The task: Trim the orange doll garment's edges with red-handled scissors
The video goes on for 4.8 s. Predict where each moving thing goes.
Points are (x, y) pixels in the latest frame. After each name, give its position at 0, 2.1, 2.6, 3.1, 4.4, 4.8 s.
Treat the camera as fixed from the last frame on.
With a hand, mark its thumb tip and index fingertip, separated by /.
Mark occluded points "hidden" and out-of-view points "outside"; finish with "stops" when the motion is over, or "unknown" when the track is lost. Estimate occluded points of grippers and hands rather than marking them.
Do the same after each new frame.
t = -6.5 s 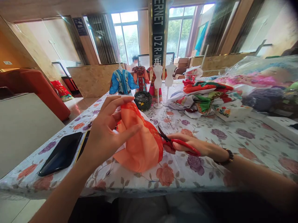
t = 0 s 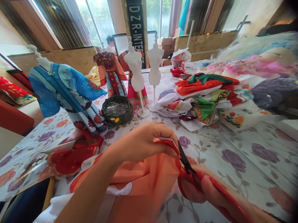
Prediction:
left hand: (176, 153)/(177, 156) (181, 159)/(178, 157) (180, 159)/(177, 159) (178, 163)/(180, 153) (174, 151)/(175, 153) (174, 151)/(174, 154)

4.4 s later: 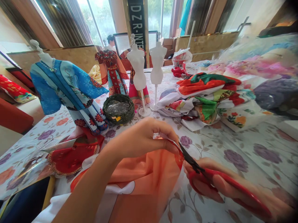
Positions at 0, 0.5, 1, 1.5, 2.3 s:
left hand: (178, 150)/(179, 152) (178, 150)/(178, 153) (177, 148)/(177, 151) (176, 147)/(177, 150) (180, 146)/(182, 145)

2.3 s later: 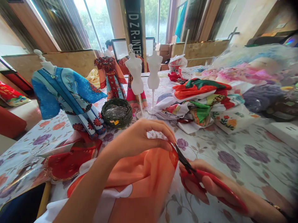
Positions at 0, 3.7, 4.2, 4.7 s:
red-handled scissors: (197, 176) (191, 183) (193, 185) hidden
left hand: (176, 148)/(177, 148) (173, 160)/(170, 158) (175, 161)/(172, 159) (172, 160)/(170, 159)
right hand: (202, 181)/(207, 199) (192, 186)/(193, 204) (199, 191)/(192, 204) unknown

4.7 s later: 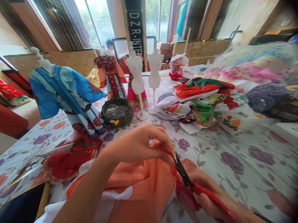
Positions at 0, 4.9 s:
left hand: (174, 162)/(172, 161) (170, 153)/(172, 159)

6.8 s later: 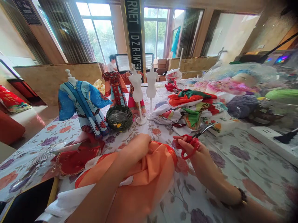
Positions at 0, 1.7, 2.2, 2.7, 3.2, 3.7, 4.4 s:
orange doll garment fabric with red trim and white margins: (137, 180) (130, 175) (138, 160) (157, 192) (155, 184) (160, 174) (158, 151)
red-handled scissors: (193, 140) (197, 123) (224, 130) (205, 143) (157, 142) (174, 109) (182, 98)
left hand: (157, 143)/(156, 140) (114, 158)/(100, 160) (96, 99)/(106, 95) (150, 171)/(151, 173) (148, 154)/(142, 153) (152, 122)/(151, 117) (134, 174)/(139, 166)
right hand: (178, 139)/(180, 143) (181, 138)/(189, 130) (204, 151)/(213, 138) (202, 156)/(211, 152) (154, 148)/(155, 148) (163, 119)/(171, 118) (170, 101)/(175, 102)

